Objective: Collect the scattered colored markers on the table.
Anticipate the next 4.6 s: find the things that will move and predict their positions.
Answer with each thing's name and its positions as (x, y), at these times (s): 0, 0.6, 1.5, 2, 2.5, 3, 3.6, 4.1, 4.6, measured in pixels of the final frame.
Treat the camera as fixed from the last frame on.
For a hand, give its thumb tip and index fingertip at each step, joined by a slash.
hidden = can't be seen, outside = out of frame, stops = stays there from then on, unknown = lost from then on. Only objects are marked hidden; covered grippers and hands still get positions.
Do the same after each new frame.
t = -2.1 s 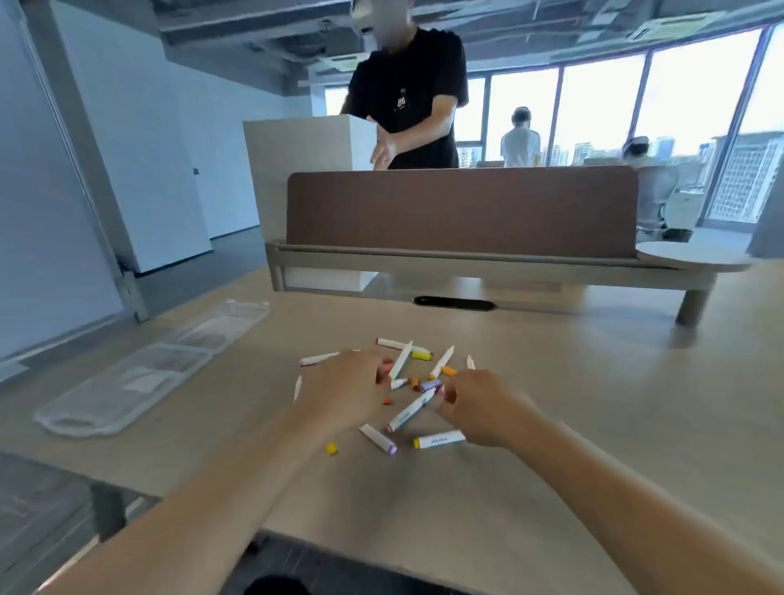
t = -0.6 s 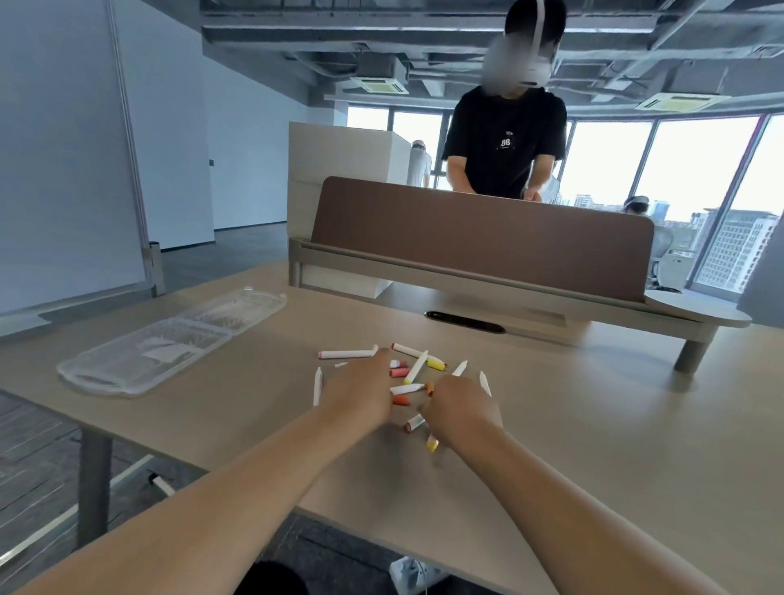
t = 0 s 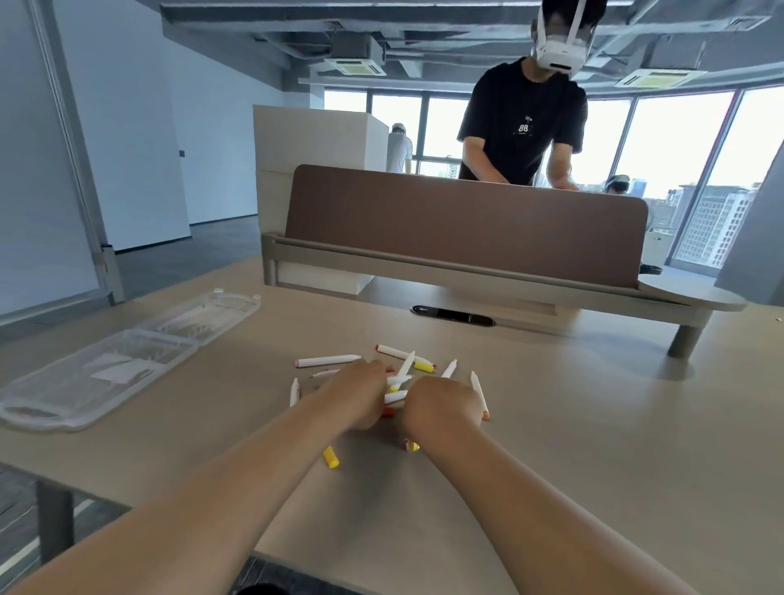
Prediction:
bunch of white markers with warm-colored ends: (402, 373) (399, 382) (435, 354) (450, 367) (412, 335) (341, 327) (325, 333) (300, 370) (300, 374)
bunch of white markers with warm-colored ends: (410, 442) (454, 425) (492, 363) (488, 372) (479, 360) (413, 337) (392, 323) (342, 352) (333, 365)
left hand: (375, 403)/(385, 365) (373, 410)/(380, 370) (412, 365)/(412, 367) (437, 370)/(433, 372) (410, 353)/(402, 353) (337, 344)/(331, 338) (312, 357)/(306, 355) (287, 377)/(290, 370) (294, 397)/(280, 409)
right hand: (424, 421)/(424, 414) (443, 409)/(447, 421) (498, 387)/(495, 389) (492, 392)/(498, 391) (465, 380)/(482, 383) (409, 363)/(415, 365) (389, 339)/(397, 347) (369, 365)/(363, 361) (373, 367)/(362, 368)

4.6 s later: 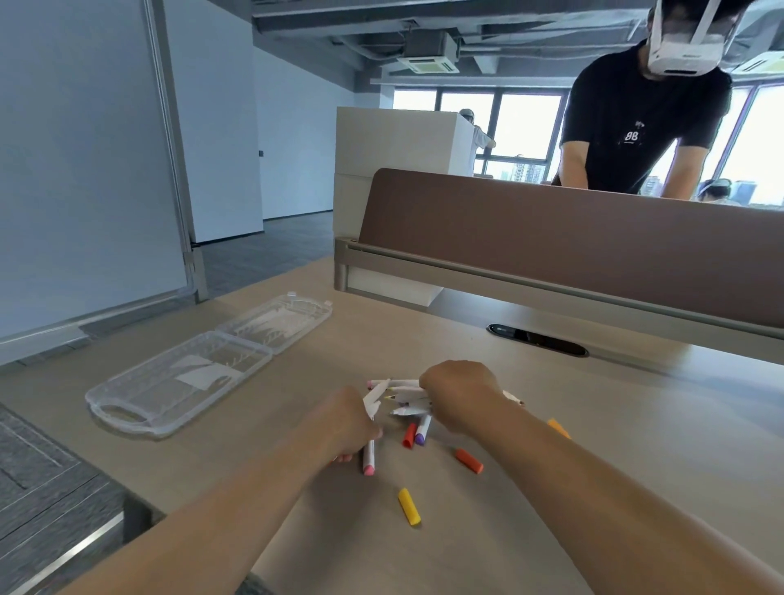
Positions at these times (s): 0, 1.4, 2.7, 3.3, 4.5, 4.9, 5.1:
bunch of white markers with warm-colored ends: (374, 397) (394, 354) (482, 377) (515, 346) (769, 555) outside outside
bunch of white markers with warm-colored ends: (410, 393) (437, 373) (535, 362) (589, 375) outside outside outside
left hand: (370, 427)/(356, 442) (378, 372)/(376, 359) (468, 381)/(475, 371) (521, 364)/(518, 355) outside unknown
right hand: (454, 400)/(441, 399) (417, 400)/(436, 404) (535, 374)/(535, 379) (587, 383)/(589, 384) outside outside outside

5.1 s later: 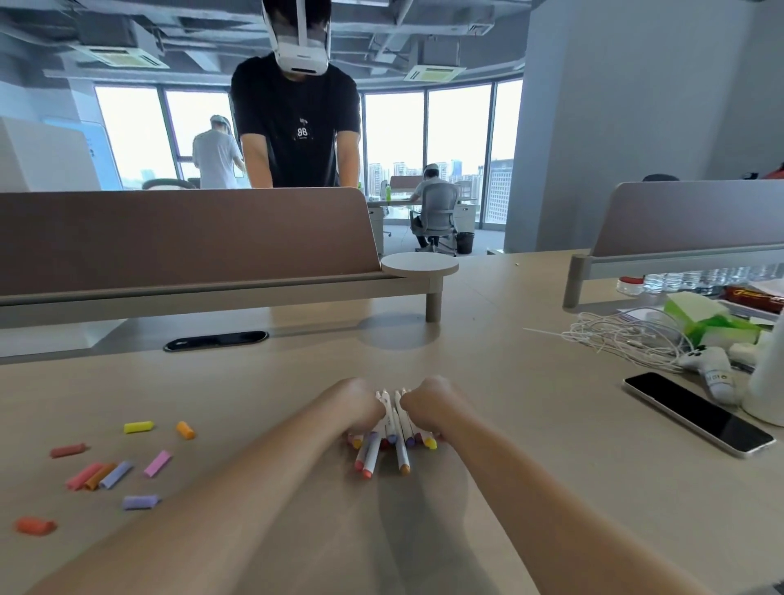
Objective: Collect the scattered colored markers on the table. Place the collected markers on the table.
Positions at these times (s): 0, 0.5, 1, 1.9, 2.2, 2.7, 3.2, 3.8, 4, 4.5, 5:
bunch of white markers with warm-colored ends: (371, 444) (365, 441) (358, 432) stops
handful of colored marker caps: (103, 475) (103, 475) (103, 475) (133, 455) (130, 457) (122, 467) (142, 463) (124, 469) (132, 468) (142, 469) (142, 469)
left hand: (368, 409)/(367, 422) (350, 411)/(342, 428) (127, 462)/(133, 476) outside outside outside outside outside/(14, 471) (48, 475)/(58, 457) (78, 469)/(76, 458) (73, 467)/(84, 467)
right hand: (419, 404)/(419, 414) (385, 388)/(393, 397) (195, 447)/(194, 464) (10, 520)/(27, 499) (23, 522)/(35, 509) outside outside/(1, 497) (100, 449)/(107, 441) (131, 449)/(147, 445) (142, 473)/(127, 479) (123, 459)/(129, 453)

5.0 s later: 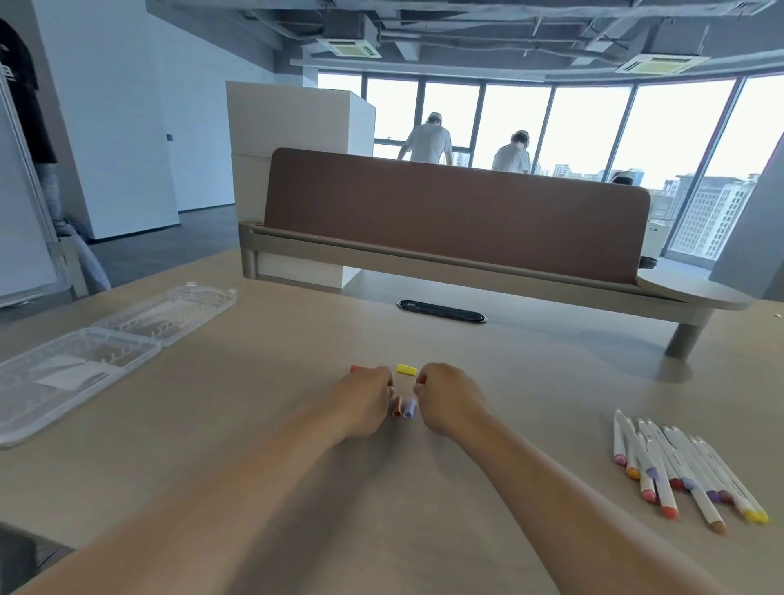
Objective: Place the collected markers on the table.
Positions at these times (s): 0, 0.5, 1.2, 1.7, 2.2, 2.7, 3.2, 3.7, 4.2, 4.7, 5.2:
handful of colored marker caps: (403, 406) (406, 408) (407, 378) (415, 372) (404, 363) (372, 370) (439, 388) (680, 523) (736, 544) (725, 542) (752, 553)
left hand: (384, 388)/(386, 391) (392, 403)/(398, 410) (392, 380)/(397, 384) (398, 368)/(400, 363) (395, 358)/(393, 353) (361, 370)/(355, 365) (433, 386)/(429, 383) (674, 522)/(657, 497) (710, 526)/(702, 512) (724, 559)/(688, 501) (717, 563)/(707, 487)
right hand: (422, 397)/(422, 392) (416, 416)/(428, 411) (447, 383)/(445, 385) (443, 377)/(454, 381) (428, 370)/(435, 375) (403, 377)/(401, 382) (463, 393)/(460, 403) (728, 518)/(701, 508) (753, 524)/(743, 518) (736, 518)/(734, 509) (738, 589)/(730, 520)

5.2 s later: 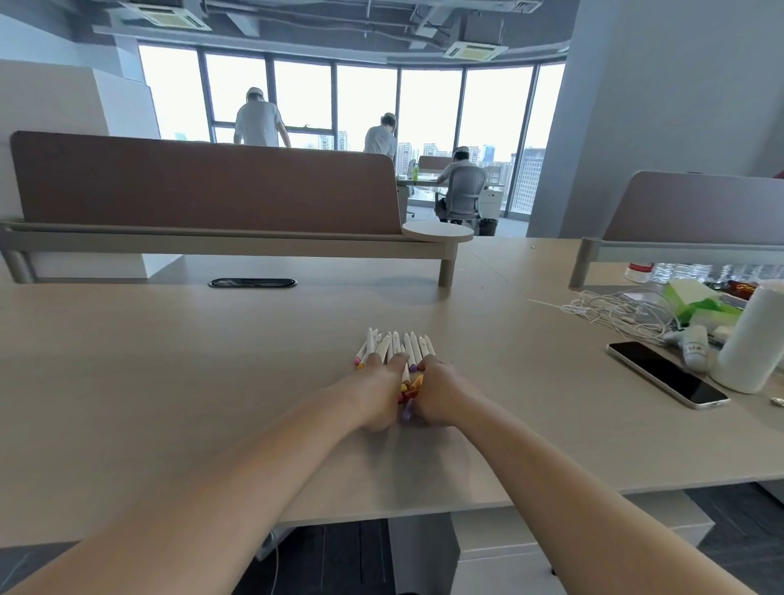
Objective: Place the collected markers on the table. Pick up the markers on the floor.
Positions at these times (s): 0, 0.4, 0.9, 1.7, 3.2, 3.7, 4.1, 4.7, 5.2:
handful of colored marker caps: (410, 391) (406, 395) (406, 395) (389, 407) hidden hidden hidden hidden hidden
left hand: (395, 405)/(400, 361) (394, 407)/(397, 368) (400, 391)/(392, 371) (350, 347)/(353, 340) unknown
right hand: (400, 416)/(413, 378) (405, 409)/(415, 374) (419, 402)/(416, 373) (379, 346)/(373, 338) unknown

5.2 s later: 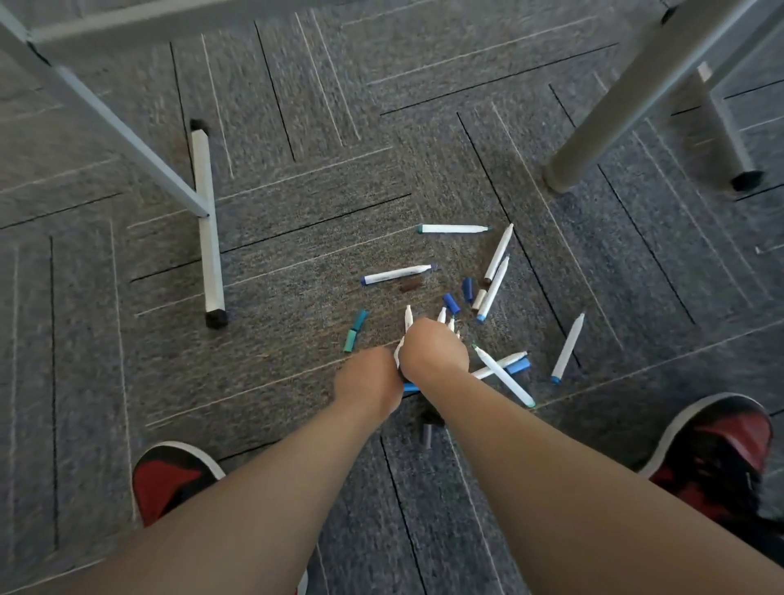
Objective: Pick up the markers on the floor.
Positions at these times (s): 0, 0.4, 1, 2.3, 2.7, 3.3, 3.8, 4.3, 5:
bunch of white markers with cool-colored ends: (401, 347) (387, 341) (450, 339) (437, 326) (442, 322) (411, 293) (405, 284) (496, 289) (506, 278)
bunch of white markers with cool-colored ends: (500, 371) (500, 371) (489, 360) (483, 355) (468, 336) (454, 327) (436, 318) (572, 301) (562, 320)
left hand: (384, 374)/(387, 383) (396, 349)/(384, 371) (437, 357)/(433, 357) (421, 333)/(415, 334) (434, 343)/(425, 344) (410, 309)/(404, 310) (408, 301)/(402, 307) (490, 306)/(480, 300) (490, 298)/(484, 289)
right hand: (422, 352)/(418, 350) (405, 332)/(418, 340) (514, 370)/(511, 359) (486, 361)/(495, 372) (469, 356)/(475, 367) (452, 345)/(460, 351) (431, 327)/(440, 336) (571, 310)/(573, 318) (564, 336)/(566, 342)

